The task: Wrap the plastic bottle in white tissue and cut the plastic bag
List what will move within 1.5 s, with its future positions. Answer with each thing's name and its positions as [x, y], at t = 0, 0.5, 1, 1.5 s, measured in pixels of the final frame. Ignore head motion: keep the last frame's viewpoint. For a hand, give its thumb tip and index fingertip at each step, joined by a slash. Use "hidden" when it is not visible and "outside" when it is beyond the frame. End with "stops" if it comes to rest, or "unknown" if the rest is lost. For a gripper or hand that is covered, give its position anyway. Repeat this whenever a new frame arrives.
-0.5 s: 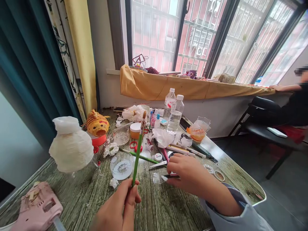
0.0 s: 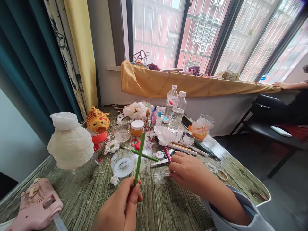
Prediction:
green paintbrush: hidden [144, 150] [135, 153] [130, 150]
small translucent plastic piece: hidden [165, 176] [156, 190] [154, 187]
right hand: [172, 173]/[174, 176] [165, 181]/[171, 179] [159, 191]/[163, 191] [160, 192]/[161, 193]

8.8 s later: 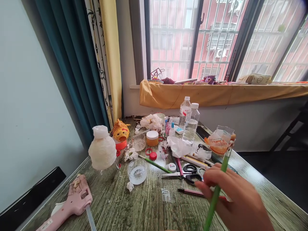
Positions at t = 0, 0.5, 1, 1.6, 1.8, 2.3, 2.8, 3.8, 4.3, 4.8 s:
green paintbrush: [219, 184] [274, 179] outside [278, 172] [294, 177] [263, 151] [232, 134] [222, 154] [222, 167] [253, 226]
clear and orange plastic bag: [220, 141] [220, 141] [220, 141] [220, 141] [220, 141] [220, 141] [220, 139] [195, 153] [198, 167] [214, 200]
crumpled white tissue sheet: [179, 147] [179, 147] [179, 147] [179, 144] [179, 144] [175, 146] [177, 154] hidden hidden [172, 161]
right hand: [198, 183]/[206, 190] [245, 160]/[247, 176] outside/[292, 176] [258, 154]/[257, 160] [268, 151]/[267, 168] [249, 142]/[249, 142] [219, 134]/[226, 125] [193, 166]/[199, 135] [199, 165]/[199, 137] [226, 200]/[228, 171]

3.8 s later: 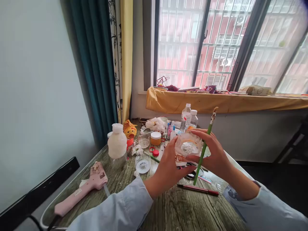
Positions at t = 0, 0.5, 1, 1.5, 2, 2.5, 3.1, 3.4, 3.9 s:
green paintbrush: [205, 146] [206, 158] [227, 201] [228, 208] [226, 208] [230, 209] [237, 189] [231, 175] [232, 180]
clear and orange plastic bag: [188, 148] [190, 159] [201, 185] [201, 189] [200, 189] [201, 187] [204, 173] [201, 170] [196, 173]
left hand: [193, 167]/[177, 139] [199, 177]/[185, 145] [209, 213]/[198, 160] [209, 213]/[200, 164] [208, 214]/[199, 165] [209, 212]/[199, 162] [212, 202]/[205, 166] [210, 198]/[204, 170] [206, 203]/[207, 166]
right hand: [186, 155]/[191, 133] [190, 156]/[193, 136] [209, 182]/[214, 165] [211, 186]/[214, 169] [210, 187]/[212, 169] [212, 184]/[215, 170] [219, 170]/[229, 162] [210, 160]/[220, 149] [204, 162]/[216, 146]

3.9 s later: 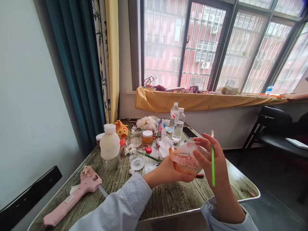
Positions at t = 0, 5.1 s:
green paintbrush: [213, 159] [197, 165]
dark red pen: [197, 176] [202, 141]
right hand: [192, 149]/[201, 136] [208, 153]/[206, 149]

